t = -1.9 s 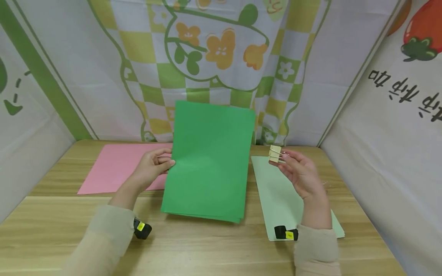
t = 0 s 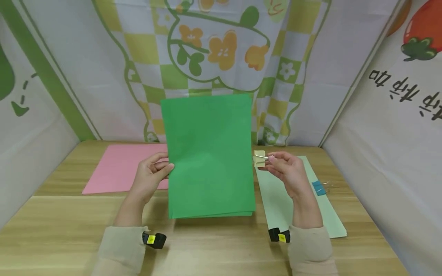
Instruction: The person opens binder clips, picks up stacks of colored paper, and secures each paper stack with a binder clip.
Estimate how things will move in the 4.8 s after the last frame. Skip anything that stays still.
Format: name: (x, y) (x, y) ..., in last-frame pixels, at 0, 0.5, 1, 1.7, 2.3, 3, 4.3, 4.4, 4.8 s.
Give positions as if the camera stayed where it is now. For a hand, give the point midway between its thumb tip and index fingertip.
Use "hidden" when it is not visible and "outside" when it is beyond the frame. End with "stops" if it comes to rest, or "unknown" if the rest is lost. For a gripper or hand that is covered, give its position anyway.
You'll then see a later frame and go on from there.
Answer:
dark green paper stack: (210, 158) (211, 159) (213, 160) (215, 160) (218, 168) (220, 186) (224, 216) stops
yellow binder clip: (260, 159) (258, 160) (254, 160) (253, 160) (255, 167) (255, 184) (255, 208) stops
left hand: (170, 159) (172, 160) (174, 161) (175, 162) (177, 168) (181, 185) (185, 208) (186, 208) (189, 205)
right hand: (260, 156) (259, 158) (255, 158) (255, 157) (256, 163) (254, 182) (255, 206) stops

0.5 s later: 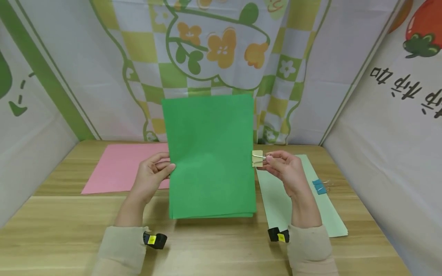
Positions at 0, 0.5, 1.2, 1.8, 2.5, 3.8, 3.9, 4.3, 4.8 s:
dark green paper stack: (211, 158) (213, 160) (215, 159) (217, 167) (220, 186) (224, 216) stops
yellow binder clip: (258, 159) (254, 159) (253, 159) (255, 166) (255, 184) (255, 208) stops
left hand: (171, 160) (173, 161) (174, 162) (176, 167) (180, 185) (185, 208) (185, 207) (188, 205) (188, 203)
right hand: (259, 157) (255, 157) (255, 156) (256, 163) (254, 181) (255, 206) (256, 206) (257, 205) (254, 202)

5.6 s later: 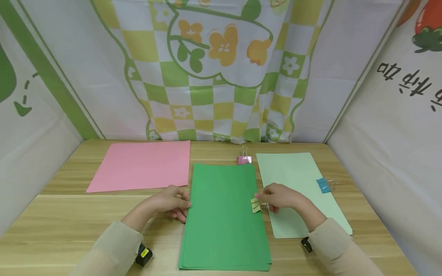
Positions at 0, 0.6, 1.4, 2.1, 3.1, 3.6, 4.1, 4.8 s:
left hand: (186, 202) (182, 199) (172, 172) (170, 166) (172, 168) (171, 170) unknown
right hand: (253, 199) (253, 198) (254, 172) (248, 158) (241, 148) (238, 149) (239, 153) (238, 157)

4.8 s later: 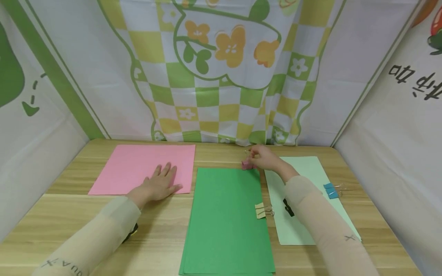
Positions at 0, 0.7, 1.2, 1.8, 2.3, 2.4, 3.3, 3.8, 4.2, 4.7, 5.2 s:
pink binder clip: (247, 164) (247, 166) (246, 165) (250, 155) (257, 151) (258, 151) (265, 153) (270, 154) (271, 157) (275, 159) (282, 159)
pink paper stack: (147, 169) (147, 169) (146, 171) (146, 172) (146, 173) (146, 173) (148, 174) (149, 174) (149, 175) (148, 176) (146, 181)
left hand: (174, 174) (175, 175) (174, 177) (174, 178) (174, 180) (173, 178) (160, 159) (155, 161) (155, 160) (151, 161) (150, 164)
right hand: (244, 160) (239, 157) (242, 159) (250, 153) (259, 150) (260, 150) (268, 152) (271, 154) (273, 156) (277, 158) (283, 158)

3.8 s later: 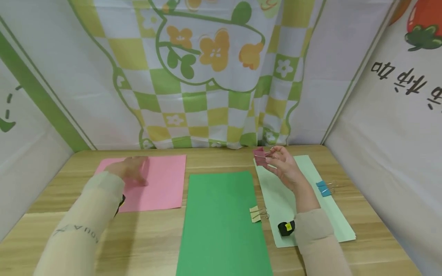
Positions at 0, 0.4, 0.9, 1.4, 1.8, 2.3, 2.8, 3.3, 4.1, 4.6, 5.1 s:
pink binder clip: (260, 156) (262, 159) (265, 160) (272, 160) stops
pink paper stack: (137, 184) (137, 185) (137, 186) (134, 191) (136, 190) (125, 201) (117, 202) (117, 196) (130, 172) (152, 168) (166, 169)
left hand: (144, 169) (144, 169) (140, 170) (139, 173) (136, 169) (120, 169) (106, 167) (98, 165) (98, 158) (120, 159) (132, 158)
right hand: (262, 156) (264, 157) (267, 159) (274, 160) (270, 159) (272, 158) (272, 159) (274, 157) (275, 158) (277, 158) (274, 155)

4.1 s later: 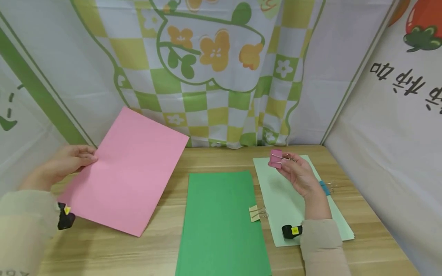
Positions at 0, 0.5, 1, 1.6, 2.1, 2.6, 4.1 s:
pink binder clip: (276, 159) (275, 159) (273, 159) (271, 155) (262, 157) (261, 157) (252, 159)
pink paper stack: (131, 171) (152, 167) (166, 168) (179, 155) (197, 159) (211, 164) (211, 165)
left hand: (99, 157) (120, 158) (133, 157) (142, 152) (159, 158) (172, 163) (171, 164)
right hand: (274, 157) (277, 158) (274, 155) (268, 152) (263, 153) (261, 152) (254, 154)

